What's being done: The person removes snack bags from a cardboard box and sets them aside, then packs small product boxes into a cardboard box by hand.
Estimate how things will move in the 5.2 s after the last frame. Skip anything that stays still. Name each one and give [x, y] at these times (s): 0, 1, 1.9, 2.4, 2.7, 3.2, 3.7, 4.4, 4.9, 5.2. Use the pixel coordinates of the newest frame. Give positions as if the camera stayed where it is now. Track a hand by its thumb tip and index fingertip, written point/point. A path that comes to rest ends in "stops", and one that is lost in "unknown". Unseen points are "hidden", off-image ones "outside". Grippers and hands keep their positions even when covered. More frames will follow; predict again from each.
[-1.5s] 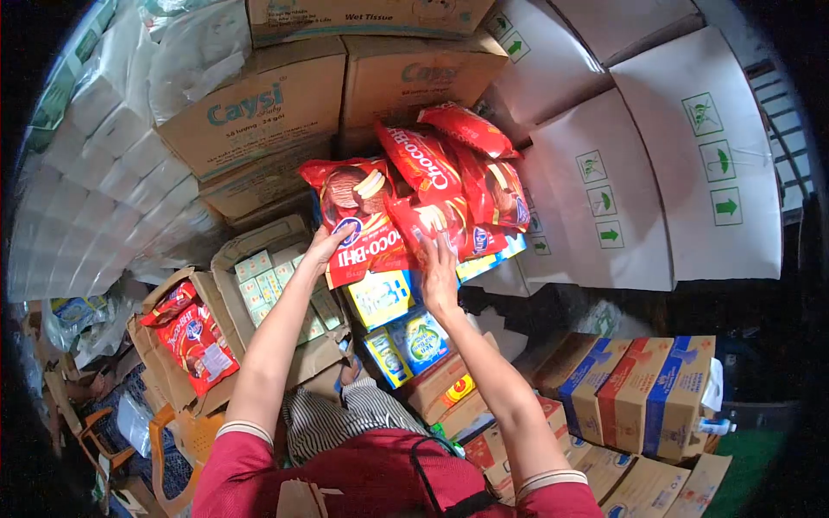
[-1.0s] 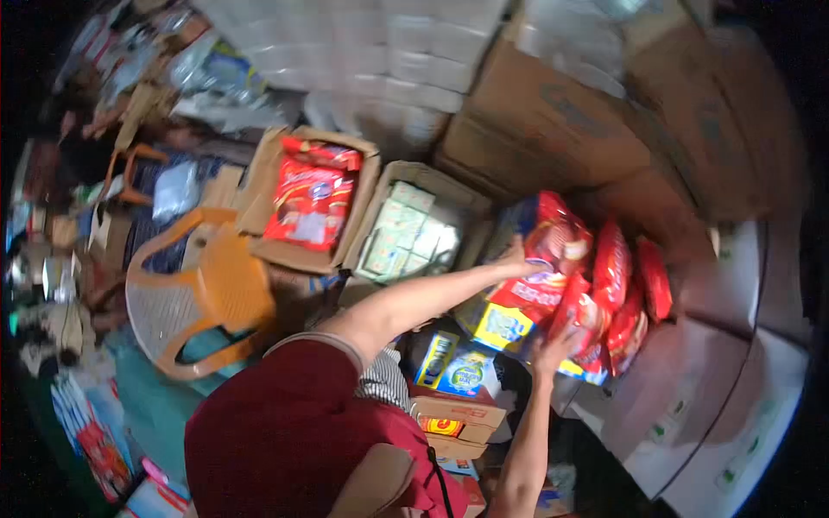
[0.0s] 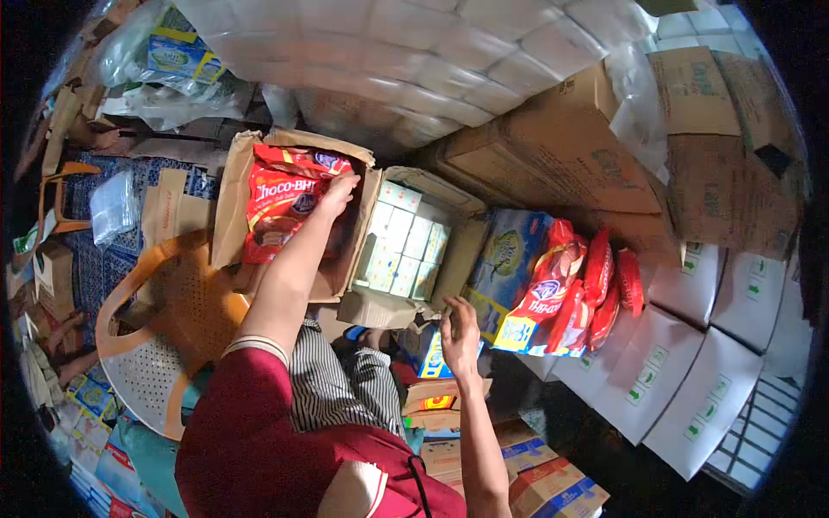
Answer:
red Choco-BHI snack bag: [304, 162] [436, 319] [594, 284] [585, 277] [588, 283] [577, 271] stops
red Choco-BHI snack bag: [570, 321] [570, 321] [568, 334] [579, 368] [631, 403] [613, 291] [624, 291] [619, 286] stops
left hand: [360, 178]/[360, 174] [390, 438]/[425, 412] [602, 283]/[591, 254] [579, 300]/[583, 258] [582, 311]/[591, 270] [592, 300]/[592, 280] [591, 315]/[589, 282] [325, 244]/[328, 239] [271, 251]/[274, 254] [269, 245]/[272, 249]
right hand: [450, 317]/[452, 301] [489, 345]/[482, 327] [575, 342]/[565, 333] [581, 390]/[578, 382] [627, 434]/[626, 428] [620, 327]/[635, 322] [601, 298]/[618, 284] [522, 313]/[534, 293] [429, 277]/[434, 253] [400, 274]/[403, 250]

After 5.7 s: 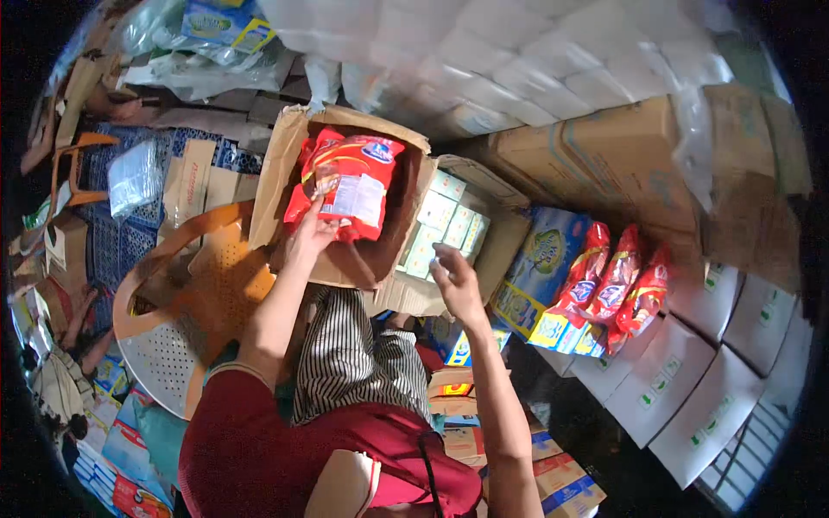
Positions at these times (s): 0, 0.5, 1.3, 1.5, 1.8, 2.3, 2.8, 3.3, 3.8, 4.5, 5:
red Choco-BHI snack bag: [644, 297] [644, 297] [644, 297] [644, 297] [644, 297] [650, 335] [685, 326] [666, 302] [661, 307] stops
red Choco-BHI snack bag: [347, 184] [439, 281] [685, 346] [688, 348] [642, 292] [635, 298] stops
left hand: [321, 196]/[327, 195] [373, 334]/[402, 304] [678, 384]/[683, 373] [678, 356]/[679, 341] [636, 358]/[634, 348] [544, 353]/[546, 342] [537, 348]/[537, 336] [538, 350]/[537, 338] [476, 281]/[473, 268] [357, 167]/[349, 162] [364, 172]/[353, 168]
right hand: [433, 265]/[438, 247] [498, 319]/[487, 298] [627, 395]/[667, 398] [654, 379]/[681, 379] [641, 322]/[654, 330] [632, 339]/[645, 343] [671, 347]/[680, 340] [651, 312]/[660, 311] [594, 322]/[603, 305] [504, 243]/[508, 221] [485, 255]/[489, 233]

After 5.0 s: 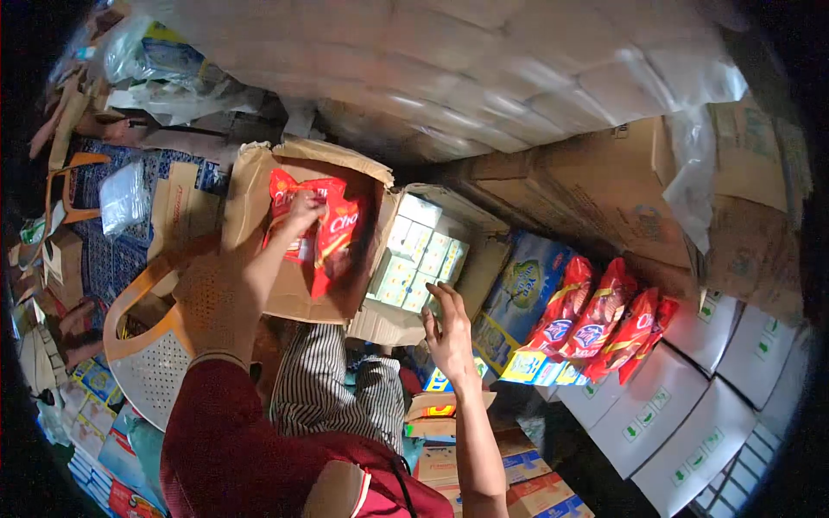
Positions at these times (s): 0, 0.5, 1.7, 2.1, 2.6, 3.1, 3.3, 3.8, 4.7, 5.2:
red Choco-BHI snack bag: [334, 240] [356, 240] [656, 354] [653, 336] [643, 330] stops
red Choco-BHI snack bag: [290, 207] [290, 207] [290, 207] [290, 207] [290, 207] [329, 228] [327, 228] [352, 237] [613, 406] [698, 375]
left hand: [327, 206]/[318, 200] [341, 245]/[335, 236] [612, 383]/[609, 366] [558, 369]/[557, 358] [370, 276]/[374, 269] [316, 252]/[319, 244] [324, 248]/[310, 236] [357, 251]/[351, 250] [602, 464]/[618, 439] [685, 414]/[688, 394]
right hand: [430, 311]/[435, 287] [428, 344]/[440, 317] [634, 368]/[657, 371] [635, 345]/[650, 348] [568, 346]/[587, 330] [499, 296]/[508, 276] [484, 288]/[491, 269] [460, 303]/[467, 281] [559, 470]/[627, 452] [668, 411]/[688, 404]

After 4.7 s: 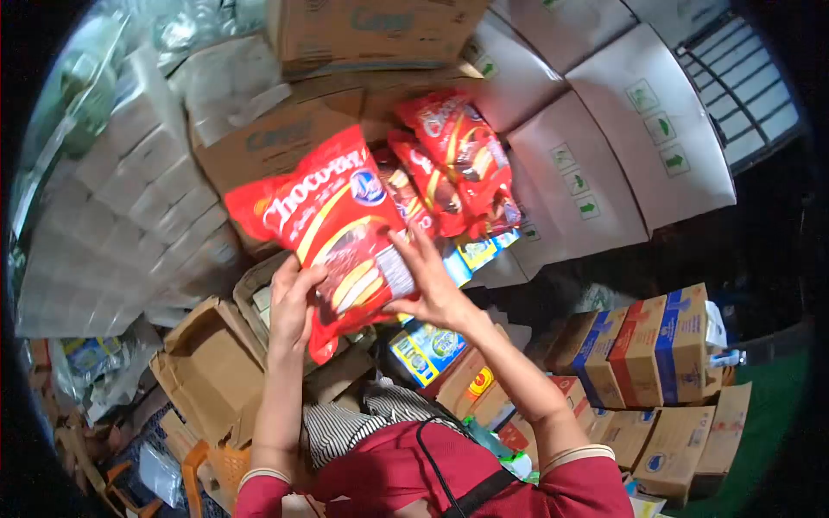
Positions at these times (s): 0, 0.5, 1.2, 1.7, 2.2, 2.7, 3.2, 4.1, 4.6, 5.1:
red Choco-BHI snack bag: [330, 236] [486, 118] [478, 120] [493, 133] [503, 146] stops
open brown cardboard box: [211, 369] [211, 369] [211, 369] [211, 369] [211, 369] [225, 370] [237, 368] stops
orange plastic chair: [216, 477] [216, 477] [216, 477] [216, 477] [216, 477] [216, 477] [221, 517] outside [262, 516] [261, 509]
left hand: [323, 268]/[324, 244] [500, 143]/[488, 135] [360, 298]/[359, 291] [341, 338]/[337, 333] [295, 367]/[291, 363] [276, 399]/[275, 396] [284, 445]/[283, 442] [335, 503]/[321, 494] [345, 507]/[331, 494] [342, 506]/[326, 499]
right hand: [391, 308]/[397, 234] [502, 163]/[518, 136] [472, 152]/[492, 124] [491, 157]/[501, 136] [331, 278]/[318, 264] [329, 349]/[320, 341] [359, 378]/[353, 372] [370, 401]/[363, 393] stops

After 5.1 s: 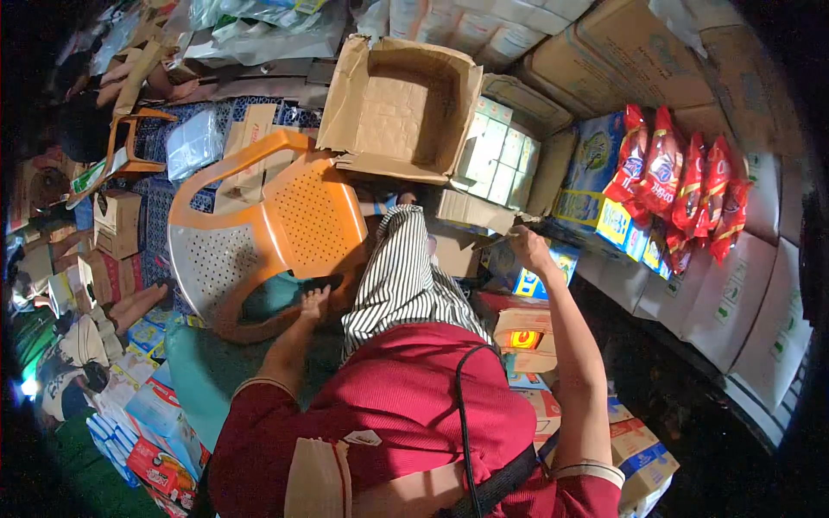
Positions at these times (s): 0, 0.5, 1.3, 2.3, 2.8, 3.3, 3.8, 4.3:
orange plastic chair: [266, 233] [266, 229] [241, 186] [236, 176] stops
left hand: [330, 304]/[325, 286] [265, 190]/[260, 173] [240, 152]/[240, 130] [329, 130]/[324, 117] [371, 119]/[356, 101] [353, 115]/[351, 116] [305, 97]/[308, 93] [276, 96]/[272, 96]
right hand: [516, 239]/[514, 231] [520, 233]/[519, 225] [490, 157]/[491, 153] [460, 188]/[463, 182] [469, 206]/[471, 197] [459, 192]/[463, 185] [354, 210]/[361, 217] [317, 222]/[315, 224]

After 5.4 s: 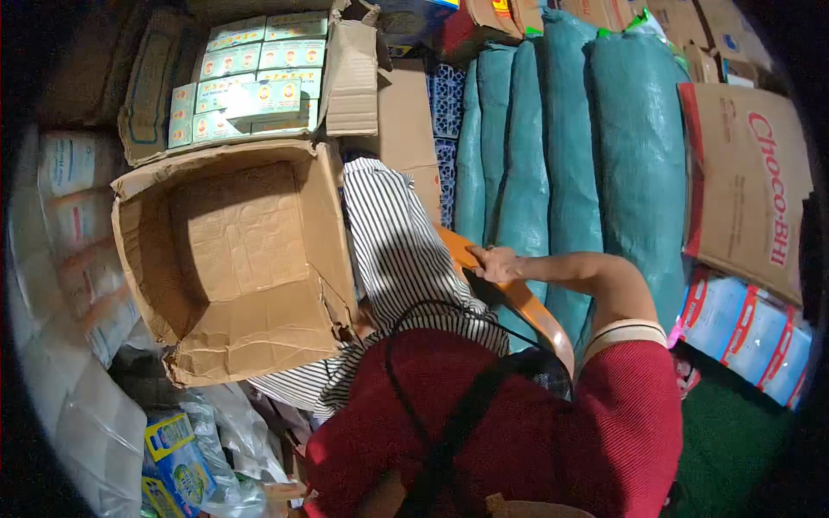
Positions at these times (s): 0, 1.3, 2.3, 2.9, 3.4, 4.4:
open brown cardboard box: [236, 259] [246, 272] [229, 262] stops
orange plastic chair: [505, 291] [490, 276] [490, 276] [490, 276] hidden hidden
small pale green product box: [263, 101] [263, 101] [271, 92] [223, 234] [251, 190] [254, 241]
left hand: [347, 362]/[347, 363] [228, 422]/[222, 406] [198, 274]/[192, 251] [183, 306]/[167, 284] [189, 301]/[182, 278] [197, 302]/[191, 283]
right hand: [477, 270]/[471, 247] [395, 121]/[392, 108] [292, 103]/[311, 78] [250, 242]/[240, 194] [273, 193]/[278, 180] [256, 288]/[245, 262]

